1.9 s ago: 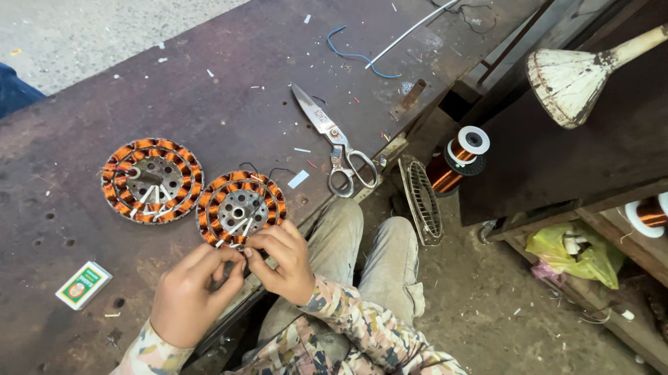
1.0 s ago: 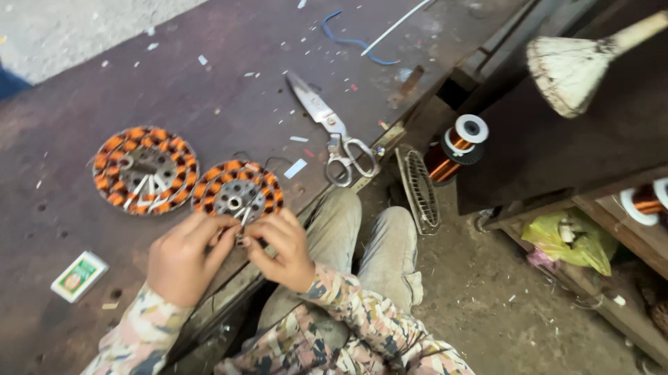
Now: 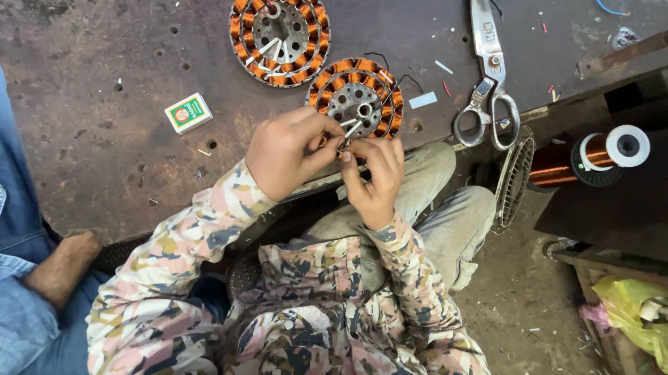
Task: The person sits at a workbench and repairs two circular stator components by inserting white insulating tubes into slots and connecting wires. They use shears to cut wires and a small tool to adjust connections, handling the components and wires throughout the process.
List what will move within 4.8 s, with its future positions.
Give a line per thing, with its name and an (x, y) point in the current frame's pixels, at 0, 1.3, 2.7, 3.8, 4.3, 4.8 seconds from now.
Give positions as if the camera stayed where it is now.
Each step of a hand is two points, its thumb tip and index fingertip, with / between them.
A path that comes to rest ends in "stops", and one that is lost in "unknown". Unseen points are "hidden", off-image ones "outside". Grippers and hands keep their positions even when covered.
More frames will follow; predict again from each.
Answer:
large metal shears: (493, 65) (493, 65) (451, 214) (374, 225) (397, 220) (480, 75)
left hand: (336, 144)/(335, 135) (336, 146)/(338, 137) (329, 156)/(331, 147) (323, 155)/(324, 145) (325, 158)/(326, 137) (331, 144)/(328, 137)
right hand: (349, 154)/(351, 149) (421, 118)/(429, 111) (440, 263)/(423, 236) (363, 269)/(387, 269) (383, 259)/(402, 252) (476, 113)/(487, 116)

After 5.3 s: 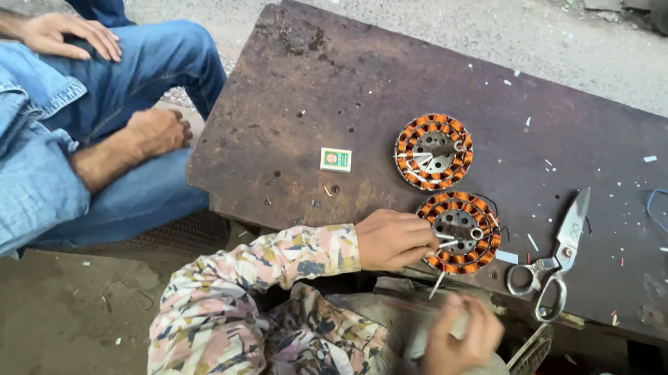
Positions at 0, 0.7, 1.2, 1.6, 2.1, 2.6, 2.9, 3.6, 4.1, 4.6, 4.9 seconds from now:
white insulating tube: (436, 285) (470, 300) (475, 295) (466, 289) (466, 288) (464, 284) (457, 276) (467, 287) (456, 280) (450, 276) (461, 286)
left hand: (426, 254)/(428, 247) (433, 270)/(439, 261) (437, 261)/(456, 259) (436, 269)/(449, 264) (435, 263)/(449, 262) (438, 265)/(445, 262) (437, 265)/(444, 259) stops
right hand: (456, 294)/(465, 294) (462, 300)/(467, 292) (470, 298)/(478, 290) (461, 293)/(468, 287) (464, 292)/(472, 285) (462, 288)/(471, 279) (458, 282)/(465, 269) (456, 282)/(464, 276) (450, 280)/(457, 272) (453, 275)/(455, 275) (452, 280)/(459, 280)

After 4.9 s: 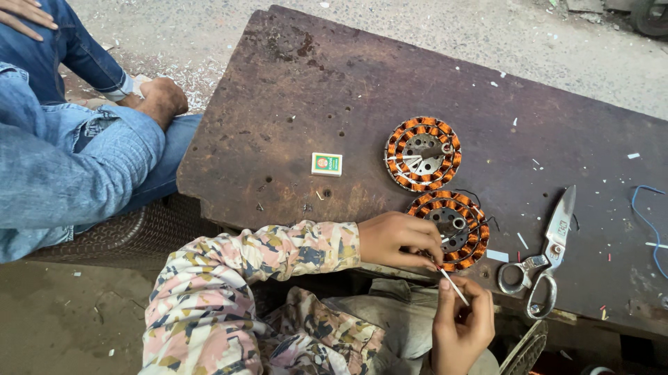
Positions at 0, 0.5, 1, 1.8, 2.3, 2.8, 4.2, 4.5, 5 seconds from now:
copper-wound stator with black leads: (447, 231) (447, 230) (447, 230) (446, 234) (435, 232) (432, 233) (443, 233) stops
white insulating tube: (454, 288) (450, 288) (450, 289) (448, 297) (432, 293) (434, 288) (437, 292) (430, 292) (432, 288)
left hand: (426, 269)/(435, 263) (427, 270)/(434, 264) (427, 270)/(434, 265) (425, 278)/(432, 270) (406, 271)/(424, 261) (400, 269)/(420, 256) (416, 268)/(440, 258) (416, 269)/(441, 259) (410, 265)/(444, 255)
right hand: (446, 281)/(452, 281) (442, 283)/(447, 283) (440, 282)/(445, 280) (435, 295)/(450, 296) (429, 301)/(443, 295) (436, 301)/(447, 296) (443, 306)/(450, 305) (442, 302)/(440, 310) (442, 307)/(447, 309)

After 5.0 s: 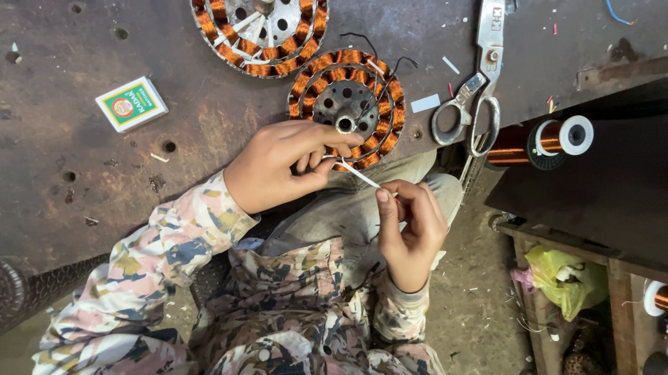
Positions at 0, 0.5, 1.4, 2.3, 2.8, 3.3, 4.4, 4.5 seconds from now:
white insulating tube: (362, 176) (356, 173) (358, 179) (337, 184) (337, 184) (345, 182) (339, 182) (339, 182)
thin red wire: hidden hidden hidden (381, 212) (342, 219) (355, 187) (350, 177) (352, 176)
left hand: (325, 167)/(357, 138) (325, 167)/(356, 141) (324, 167)/(349, 141) (321, 144)/(331, 133) (322, 147)/(334, 135) (324, 147)/(340, 129) (329, 149)/(365, 118) (327, 150)/(361, 123)
right hand: (381, 188)/(387, 188) (374, 180)/(382, 182) (375, 197)/(383, 189) (351, 247)/(348, 232) (332, 234)/(330, 224) (350, 210)/(355, 206) (349, 213)/(344, 193) (352, 211)/(347, 190)

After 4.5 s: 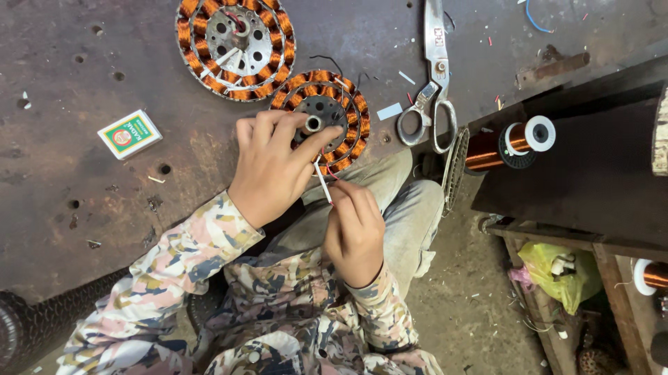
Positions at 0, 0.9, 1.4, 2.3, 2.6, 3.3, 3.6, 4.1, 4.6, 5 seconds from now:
copper-wound stator with black leads: (319, 122) (316, 117) (331, 125) (337, 129) (336, 128) (336, 128) (337, 126) (322, 127) stops
white insulating tube: (324, 182) (319, 175) (313, 176) (321, 153) (319, 151) (328, 146) stops
thin red wire: (334, 177) hidden hidden (363, 157) (360, 155) (362, 158) (356, 162) (335, 161) stops
left hand: (309, 156)/(336, 128) (295, 155)/(298, 151) (309, 189)/(315, 170) (311, 180)/(306, 164) (307, 170)/(303, 158) (306, 170)/(304, 159) (309, 165)/(296, 161) (290, 160)/(281, 158) (235, 164)/(270, 147) (272, 171)/(277, 156)
right hand: (338, 209)/(331, 188) (318, 154)/(318, 141) (328, 167)/(330, 158) (359, 162)/(359, 155) (367, 158)/(365, 156) (371, 162)/(370, 159) (362, 165)/(362, 163) (349, 167)/(349, 164) stops

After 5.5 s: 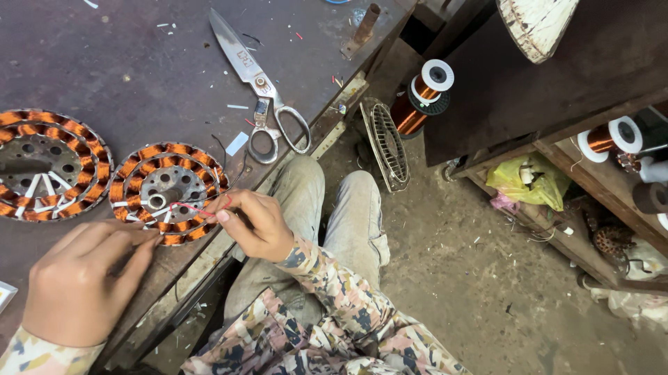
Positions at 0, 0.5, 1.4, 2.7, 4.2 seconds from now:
copper-wound stator with black leads: (169, 193) (173, 192) (175, 186) stops
thin red wire: (207, 213) (239, 197) (227, 184) (206, 182) (214, 186)
left hand: (148, 247)/(141, 238) (163, 245)/(152, 240) (174, 225)/(165, 221) (188, 208)/(172, 209) (183, 233)/(150, 221)
right hand: (221, 212)/(222, 211) (247, 200)/(245, 193) (217, 154)/(211, 136) (202, 154)/(193, 135) (203, 157)/(195, 136)

